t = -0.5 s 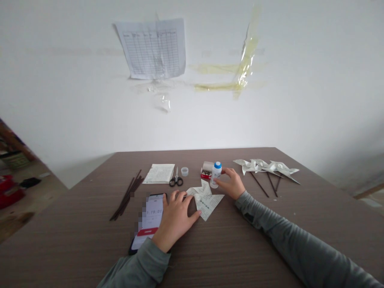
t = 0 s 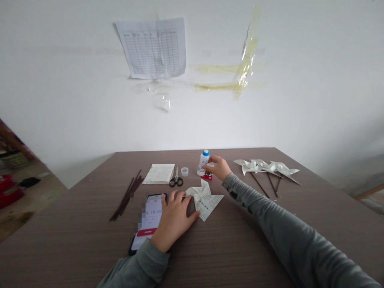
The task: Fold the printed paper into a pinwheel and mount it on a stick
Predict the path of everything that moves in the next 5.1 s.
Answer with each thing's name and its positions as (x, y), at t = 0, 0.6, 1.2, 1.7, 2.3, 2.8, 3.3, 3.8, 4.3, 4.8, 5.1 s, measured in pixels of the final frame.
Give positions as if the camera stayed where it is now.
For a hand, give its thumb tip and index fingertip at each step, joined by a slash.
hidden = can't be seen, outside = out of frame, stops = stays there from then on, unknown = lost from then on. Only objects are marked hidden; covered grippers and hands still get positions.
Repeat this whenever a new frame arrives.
white glue bottle with blue top: (203, 163) (195, 163) stops
left hand: (193, 211)/(193, 199) (192, 211)/(190, 198) (192, 211)/(191, 198) (192, 211)/(192, 198) (192, 210)/(192, 198) (193, 210)/(193, 198) (193, 210)/(194, 196) (193, 211)/(199, 194) (196, 209)/(198, 196) (198, 210)/(201, 195) (198, 210)/(203, 196)
right hand: (202, 167)/(203, 164) (195, 167)/(193, 163) (197, 170)/(194, 162) (208, 195)/(202, 193) (204, 215)/(203, 210) (210, 206)/(203, 204) (211, 200)/(205, 202) (211, 197)/(206, 199) (210, 200)/(205, 200) stops

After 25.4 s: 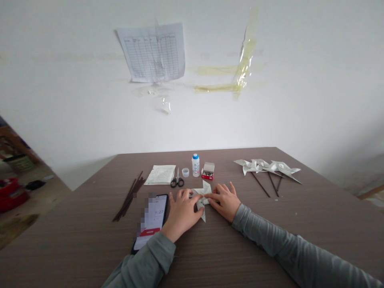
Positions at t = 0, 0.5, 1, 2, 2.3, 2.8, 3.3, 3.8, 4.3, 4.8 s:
right hand: (210, 198)/(202, 198) (210, 199)/(202, 197) (210, 199)/(202, 197) (211, 198)/(204, 199) (210, 198)/(205, 199) (216, 184)/(216, 186) (212, 173)/(211, 177) (210, 172)/(206, 177) (211, 172)/(207, 177) (212, 173)/(210, 175)

